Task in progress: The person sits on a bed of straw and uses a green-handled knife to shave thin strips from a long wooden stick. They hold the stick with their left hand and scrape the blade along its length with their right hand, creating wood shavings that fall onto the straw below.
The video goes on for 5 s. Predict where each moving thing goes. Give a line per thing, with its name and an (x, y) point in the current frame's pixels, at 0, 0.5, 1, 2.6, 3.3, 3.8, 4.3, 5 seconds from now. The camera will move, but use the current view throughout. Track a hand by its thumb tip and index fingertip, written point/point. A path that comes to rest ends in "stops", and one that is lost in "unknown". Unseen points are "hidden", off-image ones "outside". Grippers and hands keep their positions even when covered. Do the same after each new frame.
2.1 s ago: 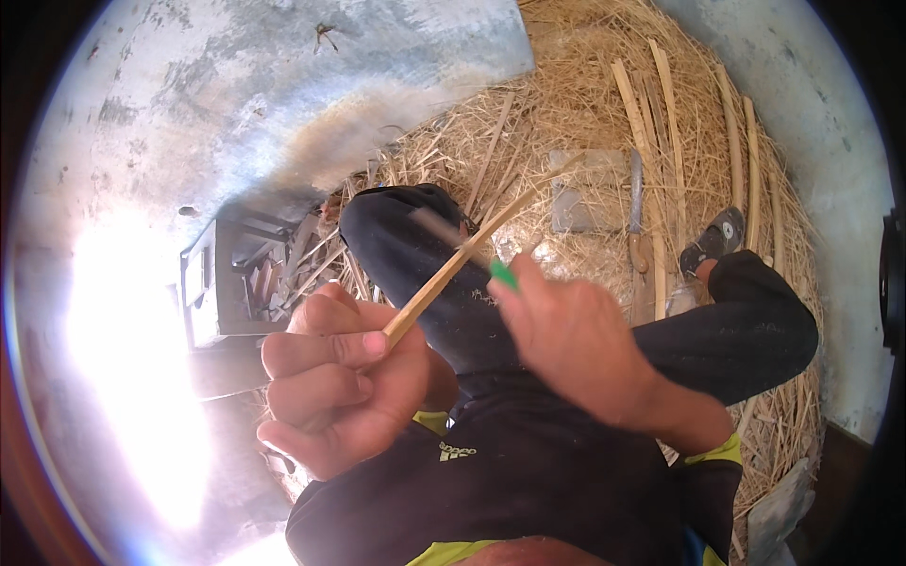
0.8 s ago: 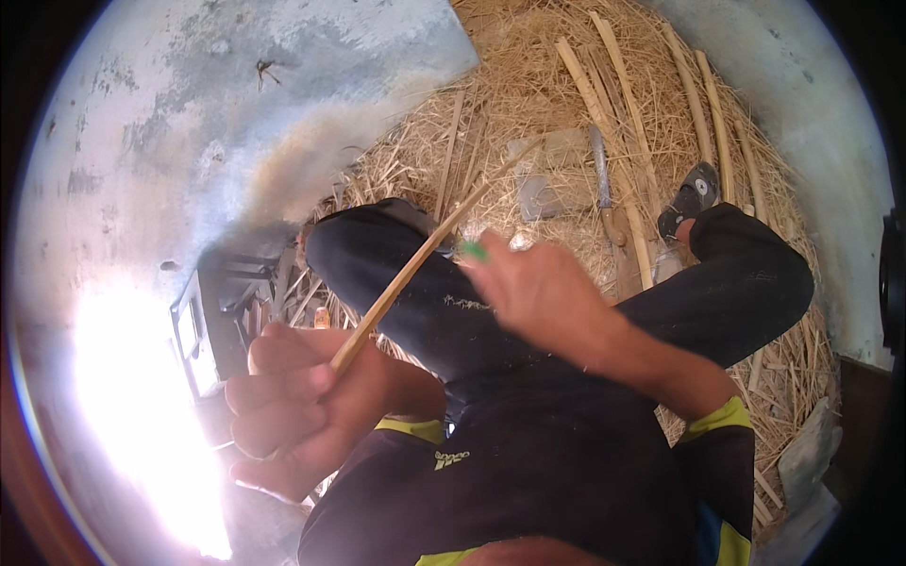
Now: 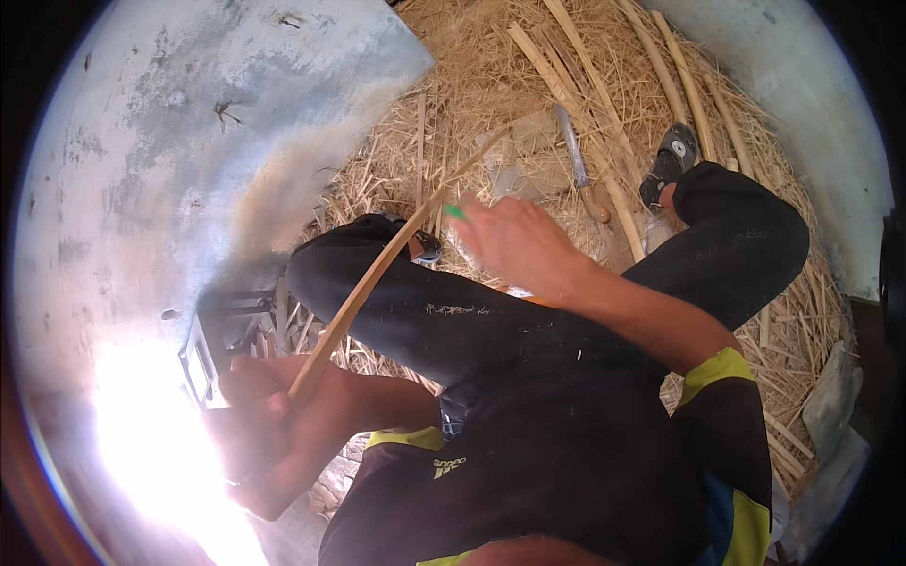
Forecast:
long flat wooden stick: (398, 243) (366, 250) (378, 245) (359, 251) (373, 233) (295, 129) (254, 122) (305, 189)
green-handled utility knife: (453, 212) (410, 237) (431, 211) (441, 208) (480, 175) (477, 135) (417, 133) (401, 206)
left hand: (219, 483)/(276, 440) (191, 448)/(244, 420) (199, 467)/(254, 427) (184, 445)/(243, 408) (193, 444)/(226, 394) (82, 183)/(106, 154) (53, 205)/(129, 118) (104, 385)/(181, 316)
right hand: (447, 233)/(460, 216) (432, 244)/(447, 227) (445, 218)/(459, 205) (449, 219)/(462, 207) (484, 188)/(495, 186) (464, 142)/(464, 153) (422, 157)/(433, 143) (410, 236)/(423, 215)

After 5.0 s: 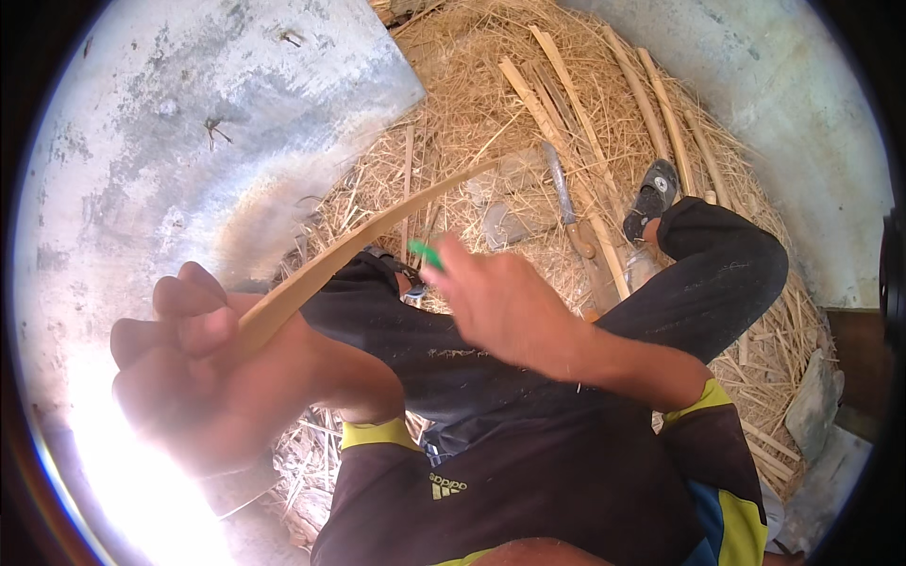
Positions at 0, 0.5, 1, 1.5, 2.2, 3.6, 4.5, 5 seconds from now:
long flat wooden stick: (361, 238) (398, 279) (393, 311) (374, 311) (378, 310) (373, 296) (390, 283) (383, 269)
green-handled utility knife: (423, 250) (474, 251) (454, 285) (425, 307) (437, 267) (446, 255) (490, 214) (445, 228)
left hand: (118, 462)/(207, 377) (236, 565)/(294, 454) (242, 555)/(296, 458) (203, 519)/(265, 456) (220, 536)/(286, 467) (191, 496)/(255, 451) (198, 498)/(259, 452) (193, 490)/(250, 461)
right hand: (433, 282)/(446, 261) (478, 280)/(501, 267) (464, 295)/(483, 280) (433, 313)/(456, 303) (455, 276)/(470, 261) (452, 267)/(466, 257) (490, 221)/(501, 217) (449, 235)/(458, 225)

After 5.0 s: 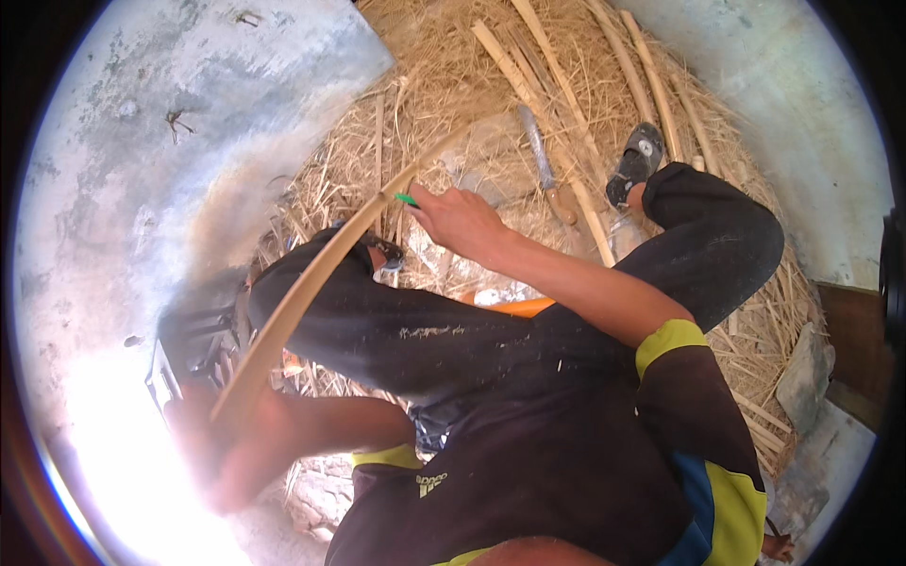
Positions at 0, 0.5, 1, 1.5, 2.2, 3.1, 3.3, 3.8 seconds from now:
long flat wooden stick: (334, 252) (333, 258) (320, 338) (303, 338) (330, 299) (322, 203) (313, 194) (283, 46)
green-handled utility knife: (406, 200) (431, 163) (381, 293) (381, 276) (433, 204) (534, 247) stops
large wooden-handled knife: (544, 168) (544, 168) (544, 168) (544, 168) (544, 168) (549, 165) (546, 162) (535, 7)
left hand: (170, 502)/(218, 468) (154, 473)/(206, 443) (191, 530)/(242, 473) (170, 522)/(224, 466) (175, 526)/(228, 470) (103, 446)/(143, 407) (82, 423)/(118, 375) unknown
right hand: (417, 205)/(426, 193) (435, 168)/(442, 160) (399, 276)/(402, 251) (408, 258)/(421, 240) (440, 211)/(452, 205) (560, 198)/(568, 192) (562, 192)/(569, 187) (524, 47)/(533, 84)

